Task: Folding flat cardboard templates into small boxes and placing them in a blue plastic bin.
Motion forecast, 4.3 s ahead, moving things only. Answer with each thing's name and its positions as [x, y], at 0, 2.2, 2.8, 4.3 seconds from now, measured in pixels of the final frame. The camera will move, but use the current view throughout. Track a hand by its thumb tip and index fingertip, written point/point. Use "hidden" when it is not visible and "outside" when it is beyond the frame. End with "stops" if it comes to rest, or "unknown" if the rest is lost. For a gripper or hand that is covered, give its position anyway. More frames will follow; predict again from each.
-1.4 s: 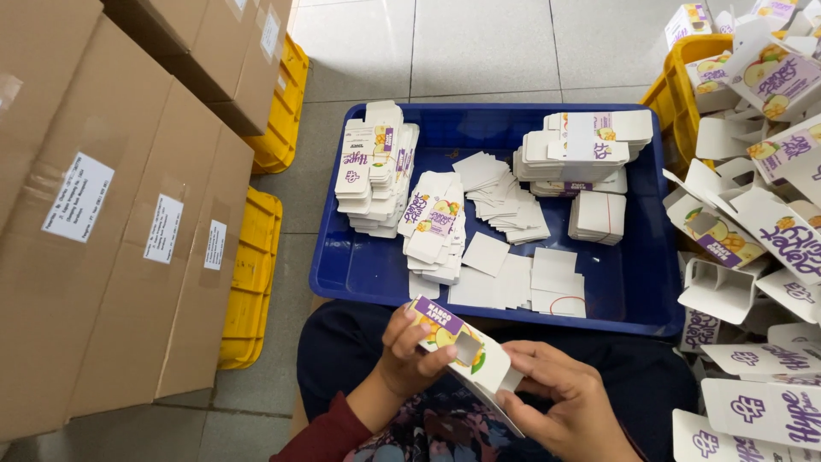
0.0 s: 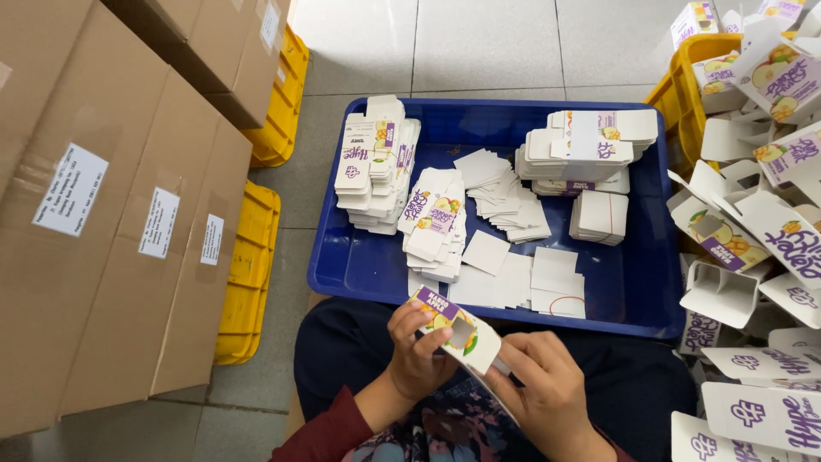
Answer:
left hand: [468, 338]/[449, 330] [410, 288]/[401, 265] [408, 287]/[403, 264] [408, 284]/[407, 274]

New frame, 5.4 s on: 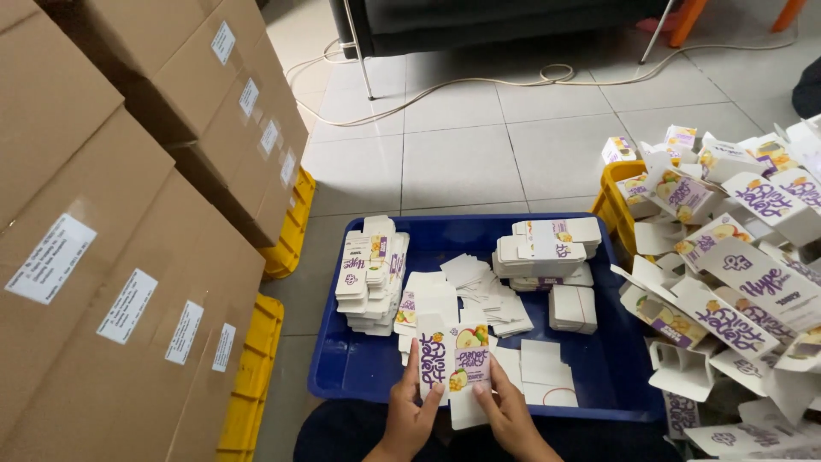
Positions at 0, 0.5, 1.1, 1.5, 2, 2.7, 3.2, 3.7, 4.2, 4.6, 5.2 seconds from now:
mango apple printed carton: [453, 358] [462, 390] [475, 397] [469, 428] [480, 448] [487, 449] [481, 448] [479, 449] [432, 420] [471, 414] [435, 412]
left hand: [437, 388]/[416, 341] [432, 391]/[433, 353] [410, 378]/[462, 399] [462, 424]/[433, 358] [472, 449]/[463, 397] outside/[471, 414] outside/[466, 404] outside/[469, 429] [411, 391]/[401, 361] [422, 429]/[402, 361] [441, 454]/[412, 376]
right hand: [477, 389]/[482, 354] outside/[472, 368] [494, 415]/[510, 393] [485, 436]/[479, 380] [502, 430]/[490, 421] [511, 448]/[487, 416] [500, 445]/[481, 422] [486, 450]/[474, 425] [485, 438]/[462, 396] [466, 436]/[464, 402] [528, 358]/[526, 327]

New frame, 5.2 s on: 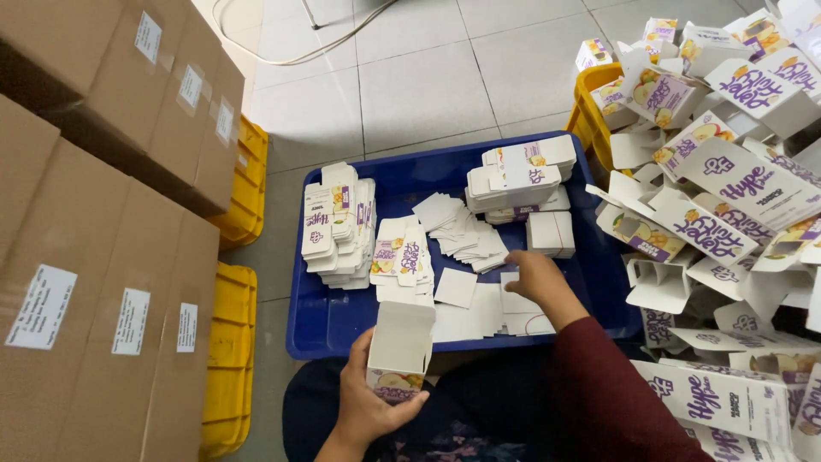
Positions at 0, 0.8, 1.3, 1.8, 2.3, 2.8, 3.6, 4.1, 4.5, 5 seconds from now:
mango apple printed carton: [399, 359] [407, 355] [412, 354] [425, 354] [440, 358] [449, 384] [458, 390] stops
white cardboard insert: [518, 294] [512, 297] [517, 280] [496, 280] [477, 335] [458, 353] [459, 361] hidden hidden hidden
left hand: [420, 394]/[383, 326] [426, 391]/[394, 324] [433, 391]/[399, 322] [439, 389]/[410, 322] [448, 395]/[427, 324] [424, 428]/[449, 348] [428, 405]/[466, 358] [430, 401]/[464, 353] [439, 410]/[471, 361] [434, 418]/[464, 358]
right hand: [509, 290]/[505, 260] [528, 284]/[527, 281] [533, 270]/[523, 259] [500, 318]/[506, 268] [515, 363]/[507, 339] [509, 375]/[473, 346] [509, 391]/[484, 369] [503, 404]/[483, 372] [508, 398]/[514, 380] [497, 402]/[514, 382]

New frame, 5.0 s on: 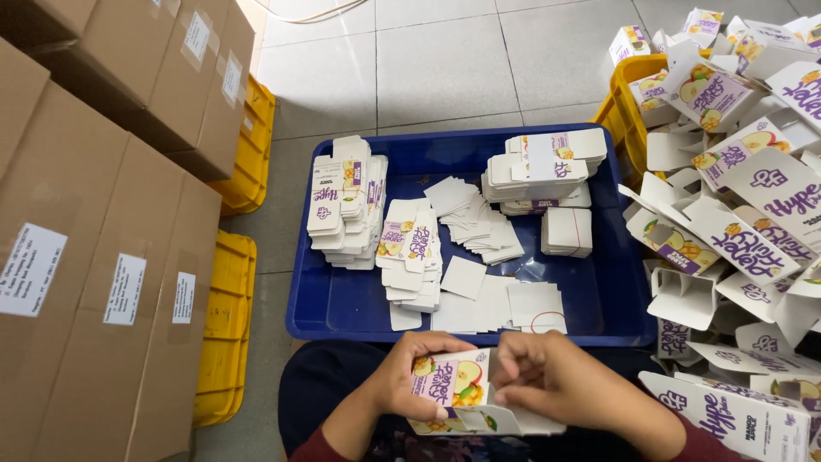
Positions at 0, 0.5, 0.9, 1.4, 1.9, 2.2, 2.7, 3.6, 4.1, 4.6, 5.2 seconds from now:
mango apple printed carton: [462, 390] [462, 385] [463, 379] [460, 390] [460, 406] [455, 402] [452, 405] [469, 378] [467, 375] [457, 364] [478, 338]
left hand: [437, 414]/[471, 353] [438, 417]/[468, 346] [440, 411]/[469, 341] [429, 389]/[477, 350] [428, 400]/[480, 364] [425, 398]/[478, 367] [423, 396]/[480, 370] [450, 406]/[462, 331] [448, 394]/[449, 336] [447, 386]/[443, 325] [485, 374]/[438, 314]
right hand: [502, 402]/[523, 384] [496, 393]/[489, 389] [497, 379]/[487, 377] [493, 392]/[486, 386] [496, 436]/[492, 398] [498, 426]/[484, 395] [491, 418]/[468, 391] [492, 417]/[486, 400] [494, 413]/[476, 382] [538, 385]/[502, 354] [472, 423]/[511, 331]

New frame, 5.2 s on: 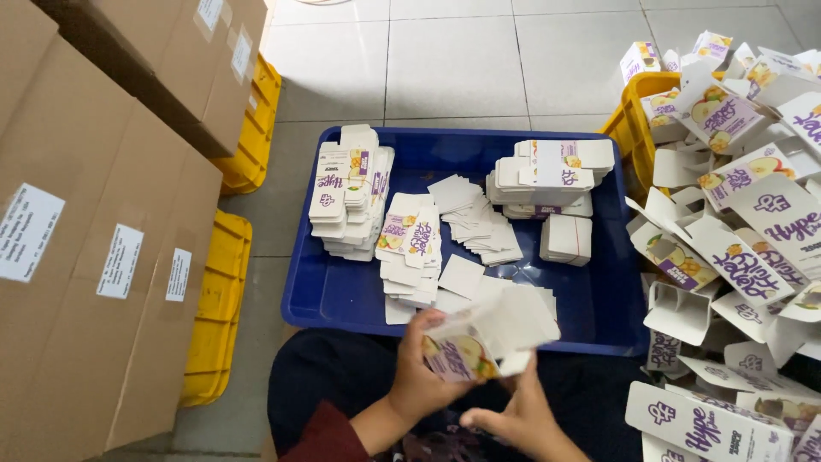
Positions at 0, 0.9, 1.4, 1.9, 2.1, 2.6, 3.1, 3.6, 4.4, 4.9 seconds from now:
mango apple printed carton: [407, 235] [407, 235] [407, 235] [407, 235] [407, 235] [401, 229] [407, 243] [435, 255] [418, 309] [448, 313]
left hand: [481, 377]/[440, 314] [397, 317]/[393, 292] [397, 314]/[394, 292] [397, 313]/[394, 293] [396, 310]/[392, 292] [396, 310]/[393, 298] [395, 308]/[392, 299] [398, 305]/[386, 279] [436, 344]/[419, 280] [432, 328]/[417, 275]

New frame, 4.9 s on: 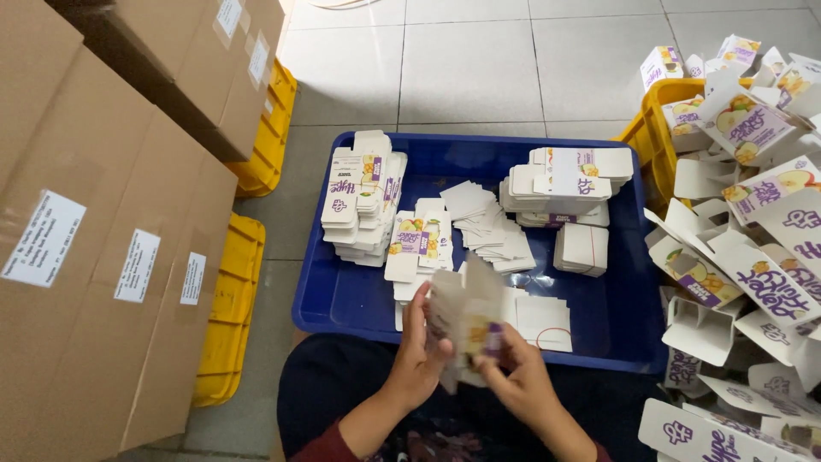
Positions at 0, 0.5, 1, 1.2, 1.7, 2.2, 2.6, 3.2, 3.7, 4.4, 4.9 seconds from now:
mango apple printed carton: [466, 327] [478, 323] [474, 348] [471, 352] [477, 367] [470, 372] [471, 371] [470, 370] [477, 374] stops
left hand: [450, 344]/[434, 287] [462, 346]/[452, 290] [464, 370]/[461, 305] [478, 378]/[463, 320] [478, 393]/[462, 347] [476, 396]/[458, 347] [475, 397]/[454, 324] [476, 395]/[471, 347] [485, 403]/[480, 344] [492, 407]/[482, 352] [481, 385]/[461, 328]
right hand: [481, 364]/[481, 330] [478, 361]/[497, 301] [490, 371]/[498, 319] [489, 375]/[489, 345] [518, 361]/[522, 312] [507, 367]/[500, 351] [505, 369]/[498, 354] [484, 391]/[493, 362] [481, 382]/[483, 352] [490, 376]/[487, 364] [501, 373]/[495, 335]

